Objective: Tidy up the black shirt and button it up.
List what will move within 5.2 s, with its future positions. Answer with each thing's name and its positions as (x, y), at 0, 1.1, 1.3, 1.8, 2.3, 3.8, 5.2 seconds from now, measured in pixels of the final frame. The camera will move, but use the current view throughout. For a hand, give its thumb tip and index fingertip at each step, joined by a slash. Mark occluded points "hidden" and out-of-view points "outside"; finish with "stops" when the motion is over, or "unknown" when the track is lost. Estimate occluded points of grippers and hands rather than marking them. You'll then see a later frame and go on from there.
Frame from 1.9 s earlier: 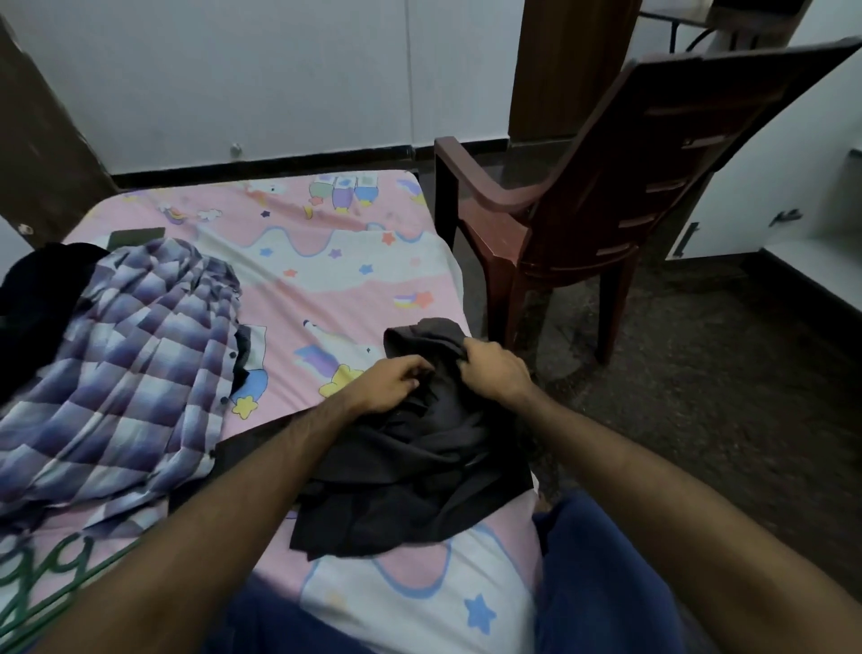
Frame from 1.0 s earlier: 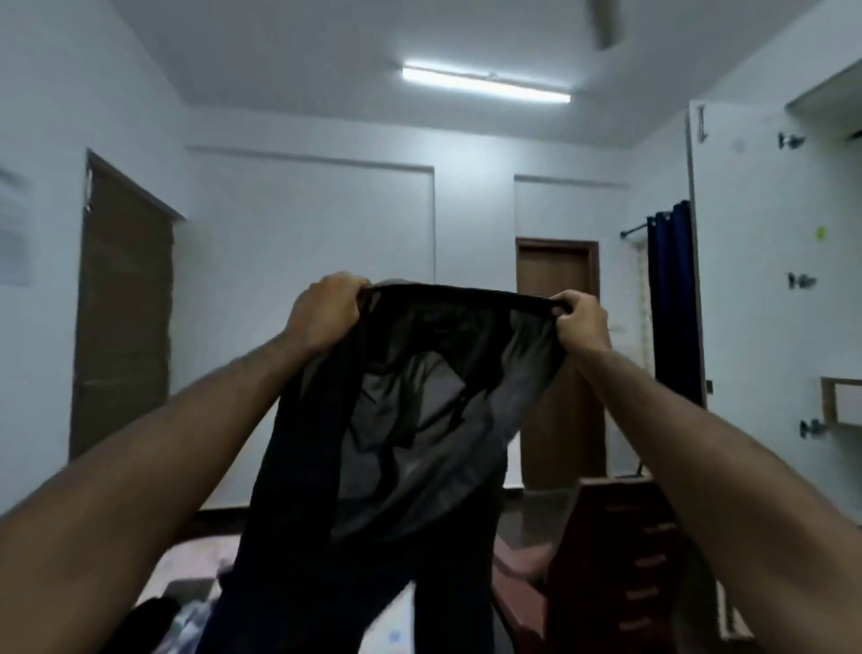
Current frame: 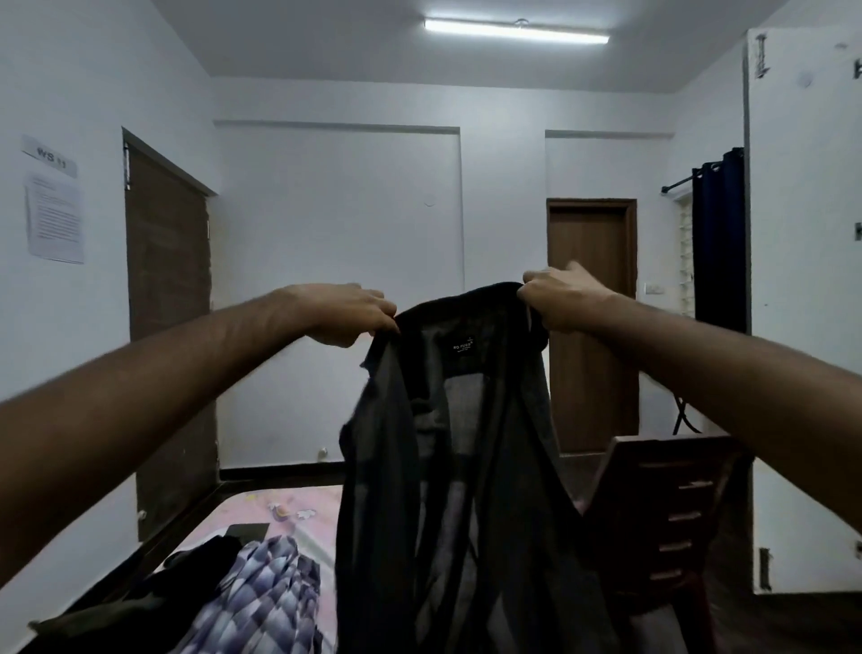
black button-up shirt: (461, 499) (446, 527) (447, 517) (439, 505) (451, 468) (338, 636) outside
left hand: (346, 317)/(389, 335) (405, 350)/(380, 353) (408, 340)/(381, 344) (416, 336)/(400, 335) (388, 379)/(389, 351) (273, 484)/(278, 472) outside
right hand: (549, 308)/(538, 309) (496, 378)/(481, 386) (478, 377)/(491, 379) (437, 358)/(436, 354) (459, 286)/(452, 284) (407, 466)/(399, 449) outside/(506, 650)

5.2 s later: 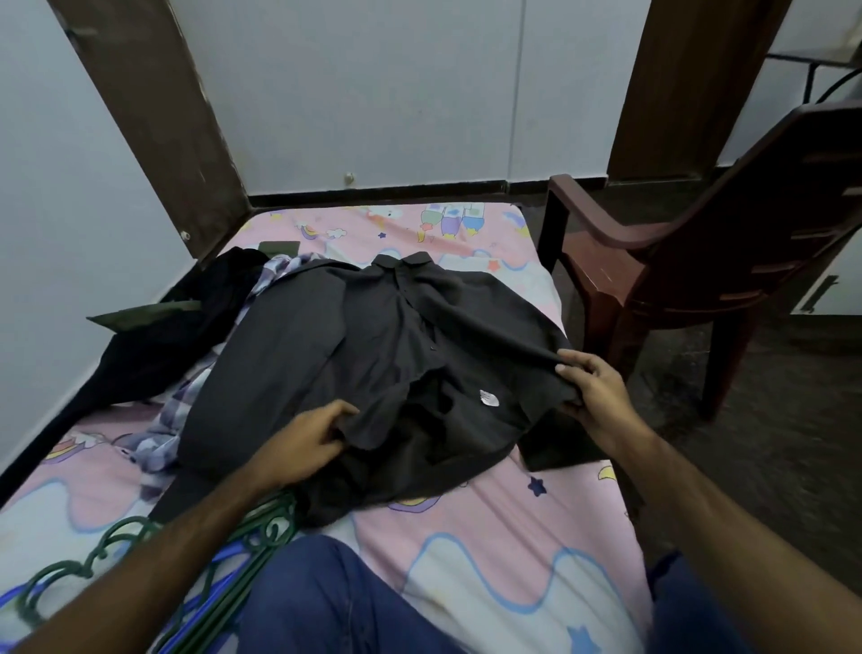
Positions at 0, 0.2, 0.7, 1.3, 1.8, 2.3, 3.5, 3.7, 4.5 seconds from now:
black button-up shirt: (391, 371) (393, 378) (416, 387) (401, 408) (401, 403) (400, 406) (399, 396) (402, 394) (412, 394)
left hand: (336, 446)/(362, 420) (388, 476)/(408, 439) (361, 499)/(380, 442) (342, 476)/(329, 470) (364, 519)/(371, 470) (290, 482)/(306, 475) (508, 518)/(516, 475) (518, 498)/(527, 461) (528, 391)/(518, 361)
right hand: (557, 370)/(557, 355) (606, 349)/(604, 330) (532, 529)/(505, 483) (495, 523)/(502, 523) (438, 512)/(420, 456) (430, 463)/(397, 426) (623, 402)/(610, 411) (625, 407)/(627, 405) (563, 455)/(579, 435)

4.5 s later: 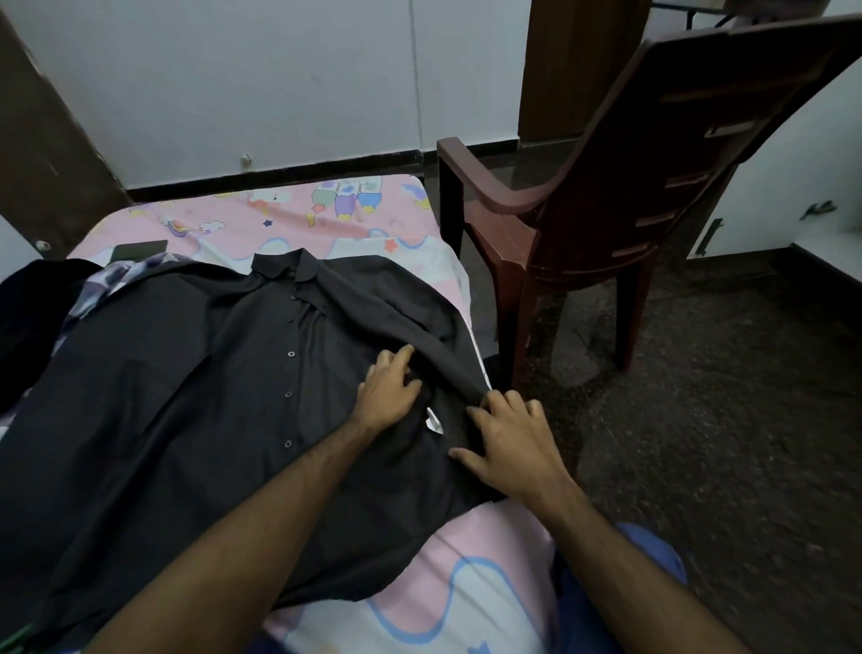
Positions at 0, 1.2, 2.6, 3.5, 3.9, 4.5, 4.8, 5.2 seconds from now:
black button-up shirt: (283, 411) (260, 426) (276, 434) (286, 437) (295, 416) stops
left hand: (421, 384)/(411, 351) (255, 411)/(262, 385) (269, 609)/(266, 580) (310, 530)/(305, 527) (342, 492)/(344, 466) (348, 485)/(341, 485) (339, 474)/(339, 470) (337, 478)/(339, 475)
right hand: (457, 451)/(475, 424) (370, 496)/(364, 477) (362, 596)/(366, 539) (425, 502)/(421, 507) (422, 479)/(408, 470) (419, 428)/(418, 435) (385, 432)/(384, 453) (344, 476)/(343, 478)

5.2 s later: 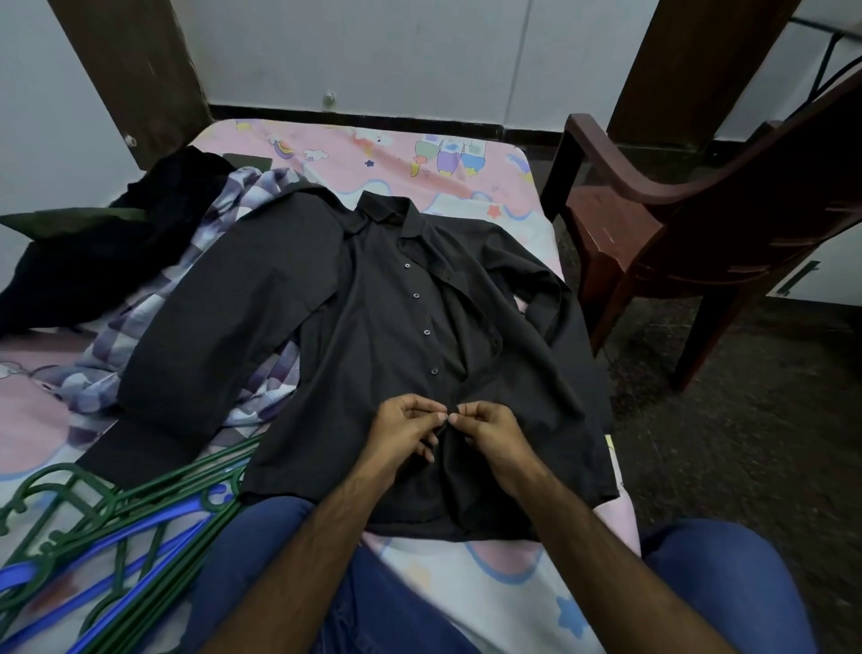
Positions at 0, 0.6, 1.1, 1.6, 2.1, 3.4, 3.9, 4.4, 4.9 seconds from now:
left hand: (441, 419)/(442, 416) (440, 421)/(444, 414) (451, 412)/(444, 419) (438, 419)/(433, 417) (422, 423)/(427, 411) (431, 370)/(428, 368) stops
right hand: (449, 419)/(449, 419) (454, 424)/(458, 421) (457, 426)/(455, 427) (452, 428)/(453, 430) (481, 413)/(470, 409) (452, 376)/(458, 375) (433, 367)/(441, 379) (446, 374)/(440, 378) (437, 376)/(441, 381)

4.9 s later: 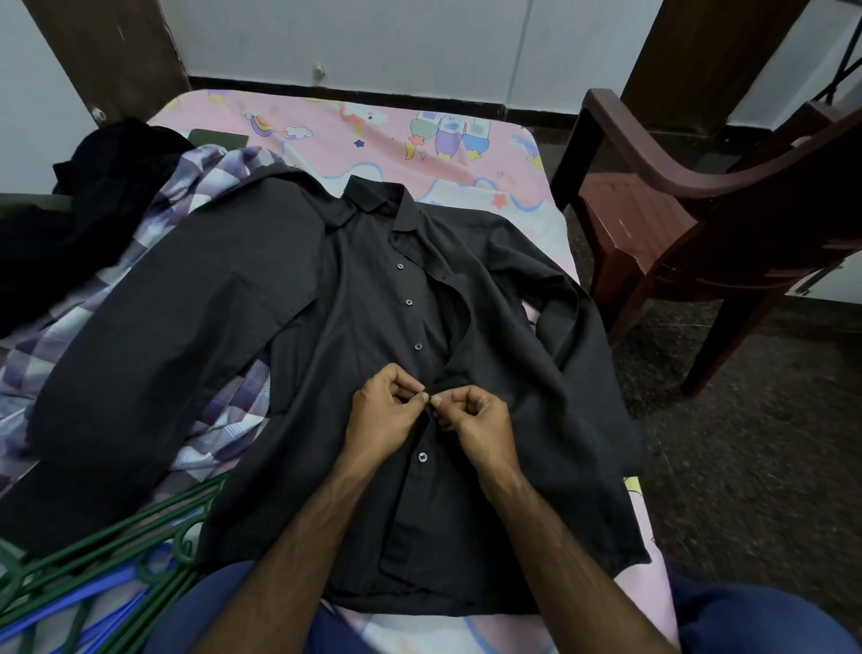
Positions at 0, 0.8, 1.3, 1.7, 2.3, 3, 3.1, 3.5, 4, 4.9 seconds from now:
black button-up shirt: (400, 368) (403, 391) (402, 403) (450, 489) (432, 432) (427, 427) stops
left hand: (425, 394)/(418, 393) (406, 635)/(432, 492) (405, 549)/(410, 533) outside (433, 448)/(433, 441) (428, 437)/(430, 435) (430, 437)/(431, 435) (435, 443)/(436, 439) (436, 447)/(431, 441) (427, 409)/(425, 399)
right hand: (434, 401)/(438, 406) (549, 625)/(521, 508) (563, 579)/(555, 544) outside (475, 454)/(491, 445) (442, 432)/(454, 450) (440, 436)/(451, 449) (444, 454)/(448, 447) (443, 449)/(447, 450) (474, 392)/(474, 399)

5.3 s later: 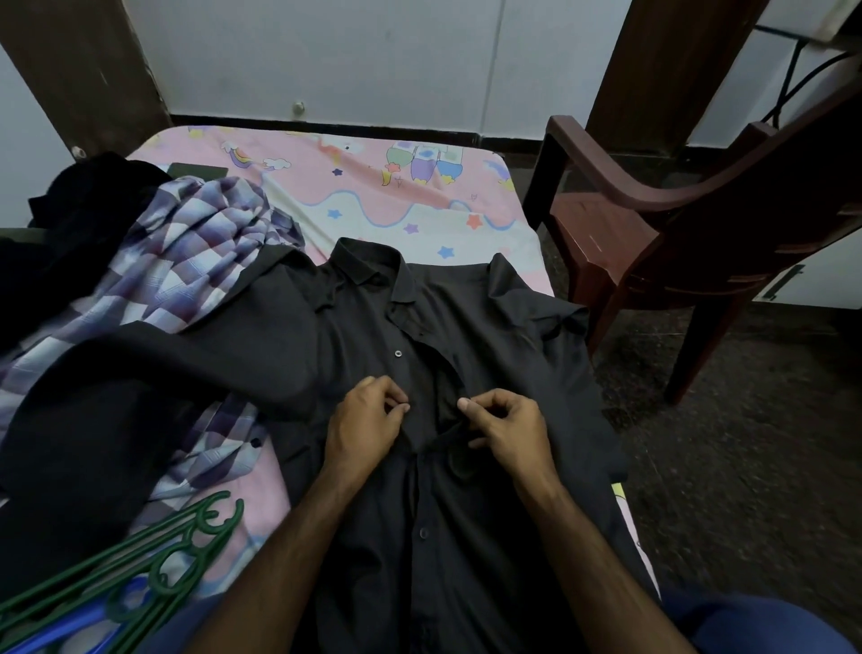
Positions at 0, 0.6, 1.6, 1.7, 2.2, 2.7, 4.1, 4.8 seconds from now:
black button-up shirt: (411, 438) (406, 430) (407, 428) (407, 428) (405, 428) (405, 429) (417, 512) (432, 564)
left hand: (405, 404)/(401, 402) (401, 396)/(402, 396) (402, 396)/(405, 393) (403, 395)/(405, 393) (402, 399)/(402, 397) (406, 387)/(402, 397) outside outside
right hand: (461, 399)/(466, 415) (408, 394)/(416, 400) (430, 403)/(432, 404) (424, 401)/(426, 407) (411, 390)/(411, 399) (416, 396)/(412, 403) outside/(470, 640) outside

